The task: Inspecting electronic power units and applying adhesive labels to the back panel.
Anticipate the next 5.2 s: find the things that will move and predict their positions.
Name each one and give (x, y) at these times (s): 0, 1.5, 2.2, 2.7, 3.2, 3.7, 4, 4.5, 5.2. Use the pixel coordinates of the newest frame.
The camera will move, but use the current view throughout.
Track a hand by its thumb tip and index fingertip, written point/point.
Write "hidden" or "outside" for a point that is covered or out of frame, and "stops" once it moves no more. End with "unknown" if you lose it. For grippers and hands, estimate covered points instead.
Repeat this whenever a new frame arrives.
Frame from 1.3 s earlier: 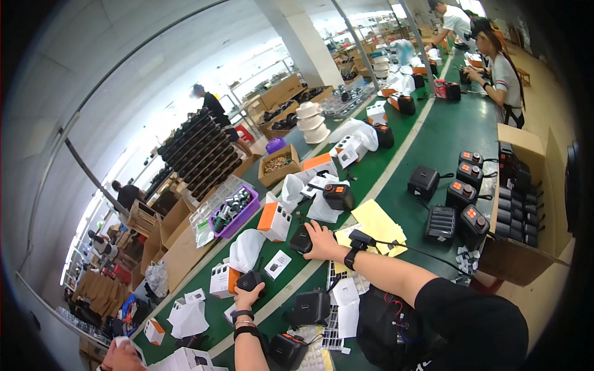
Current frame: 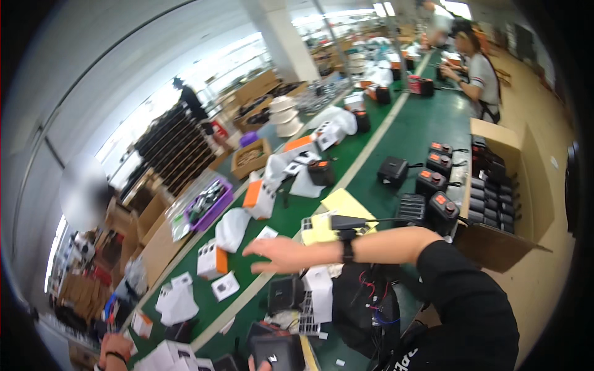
black speaker unit with orange buttons: (277, 353) (321, 365) hidden hidden hidden hidden hidden hidden hidden
black speaker unit with orange buttons: hidden (282, 244) (312, 368) (312, 366) (299, 363) (312, 358) (312, 356) (287, 342) (291, 350)
left hand: (267, 362)/(261, 348) (268, 362)/(246, 345) outside/(284, 354) outside/(282, 354) outside/(286, 349) (328, 368)/(359, 345) outside/(273, 345) (262, 355)/(289, 334) (254, 366)/(275, 344)
right hand: (257, 271)/(247, 254) (256, 180)/(253, 200) outside/(324, 344) outside/(321, 346) outside/(312, 328) (322, 343)/(309, 334) (317, 348)/(312, 331) (320, 363)/(299, 307) outside/(288, 322)

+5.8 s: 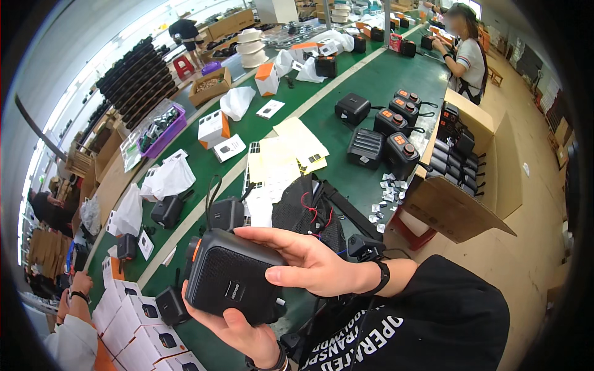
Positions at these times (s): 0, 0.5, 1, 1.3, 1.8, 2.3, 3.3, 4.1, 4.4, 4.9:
black speaker unit with orange buttons: (236, 276) (237, 274) (263, 281) (265, 282) (245, 267) (247, 274) (229, 308) (346, 182) (354, 176) (354, 173)
black speaker unit with orange buttons: (167, 211) (167, 211) (167, 211) (167, 211) (167, 211) (167, 211) (167, 211) (167, 211) (223, 145) (282, 100)
left hand: (223, 311)/(190, 280) (241, 307)/(186, 277) (236, 309)/(213, 264) (227, 299)/(222, 267) (244, 303)/(197, 259) (262, 331)/(189, 264) (271, 339)/(190, 297) (170, 161)/(149, 159) (213, 163)/(183, 157) (245, 163)/(213, 136)
right hand: (269, 278)/(239, 234) (271, 274)/(245, 229) (267, 272)/(245, 242) (271, 262)/(248, 242) (270, 272)/(249, 222) (280, 282)/(255, 226) (276, 314)/(270, 301) (361, 197)/(354, 170) (369, 197)/(356, 179) (344, 190)/(342, 155)

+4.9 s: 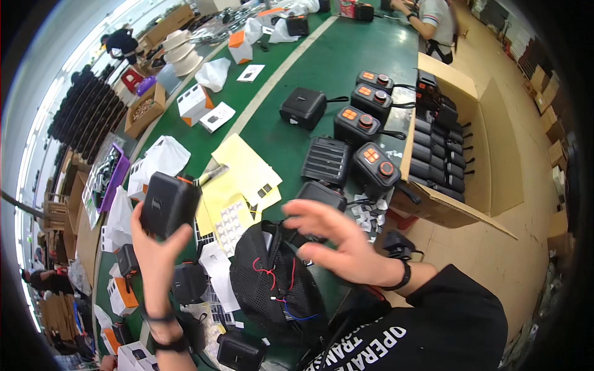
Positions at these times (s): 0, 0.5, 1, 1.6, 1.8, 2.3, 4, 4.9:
black speaker unit with orange buttons: (170, 206) outside outside (208, 370) (213, 366) (221, 362) (176, 136) (176, 136)
black speaker unit with orange buttons: (128, 260) (128, 260) (128, 260) (128, 260) (128, 260) (128, 260) (145, 340) outside
left hand: (185, 230)/(145, 203) outside/(213, 369) outside/(204, 347) (194, 342)/(217, 322) (198, 345)/(211, 318) (217, 361)/(199, 321) outside outside
right hand: (303, 258)/(295, 205) outside/(259, 355) outside/(232, 349) (255, 370)/(229, 294) outside/(224, 297) outside/(229, 333) (147, 324)/(162, 327) outside

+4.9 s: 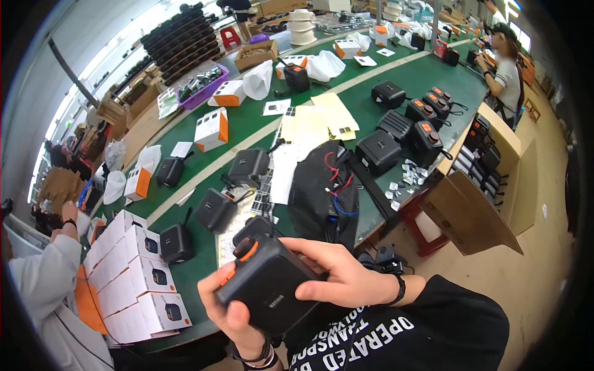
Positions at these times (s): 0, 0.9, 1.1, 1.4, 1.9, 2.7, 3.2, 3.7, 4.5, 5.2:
black speaker unit with orange buttons: (267, 286) (240, 303) (212, 280) (172, 249) (145, 236) (190, 125) (217, 118) stops
black speaker unit with orange buttons: (170, 172) (170, 172) (170, 172) (170, 172) (170, 172) (170, 172) (175, 152) (137, 260) (171, 237) (176, 236)
left hand: (232, 305)/(225, 267) (218, 289)/(244, 267) (209, 277)/(235, 257) (191, 262)/(214, 241) (169, 269)/(188, 240) (186, 281)/(191, 263) (193, 334)/(207, 327) (159, 289)/(138, 244) (165, 238)/(187, 226) (186, 240)/(205, 231)
right hand: (293, 293)/(276, 245) (275, 304)/(267, 240) (249, 303)/(251, 234) (218, 283)/(232, 211) (200, 264)/(195, 210) (195, 150)/(198, 131) (198, 162)/(217, 141) (190, 269)/(152, 260) (197, 264)/(184, 210) (202, 236)/(200, 201)

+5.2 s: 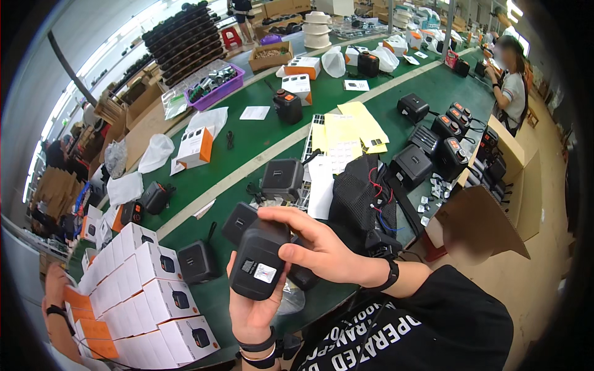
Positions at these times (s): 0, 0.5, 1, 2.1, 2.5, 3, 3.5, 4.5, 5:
black speaker unit with orange buttons: (260, 260) (251, 260) (271, 255) (257, 123) (277, 102) stops
black speaker unit with orange buttons: (155, 198) (155, 198) (155, 198) (155, 198) (155, 198) (171, 170) (273, 205) (305, 253) (291, 242)
left hand: (233, 257)/(260, 245) (220, 269)/(244, 247) (225, 283)/(240, 253) (133, 250)/(126, 239) (182, 149)/(158, 154) (160, 175)/(149, 184) (268, 208)/(249, 170) (288, 245)/(272, 215) (261, 220)/(258, 206)
right hand: (281, 254)/(266, 210) (263, 287)/(266, 225) (275, 295)/(296, 204) (259, 140)/(273, 117) (321, 203)/(314, 149) (431, 198)/(433, 182) (308, 264)/(324, 161) (363, 213)/(327, 222) (352, 203)/(314, 231)

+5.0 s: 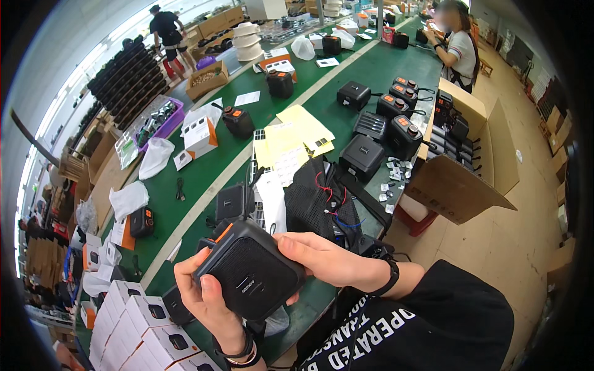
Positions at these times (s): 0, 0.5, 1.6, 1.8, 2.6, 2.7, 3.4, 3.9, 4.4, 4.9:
black speaker unit with orange buttons: (249, 270) (235, 270) (232, 269) (236, 267) (239, 268) (238, 266) (254, 266) (256, 257) (251, 239) (247, 210)
left hand: (204, 273)/(205, 255) (206, 288)/(192, 268) (194, 288)/(187, 269) (194, 278)/(193, 260) (203, 271)/(200, 255) (204, 272)/(198, 256) (176, 277)/(209, 249) (206, 258)/(213, 224) (191, 255)/(234, 234) (214, 255)/(208, 221)
right hand: (280, 235)/(259, 262) (270, 288)/(262, 281) (262, 284)/(253, 275) (267, 293)/(263, 279) (259, 275)/(259, 267) (256, 276)/(246, 253) (267, 225)/(250, 214) (277, 244)/(261, 206) (284, 211)/(265, 203) (257, 258)/(265, 159)

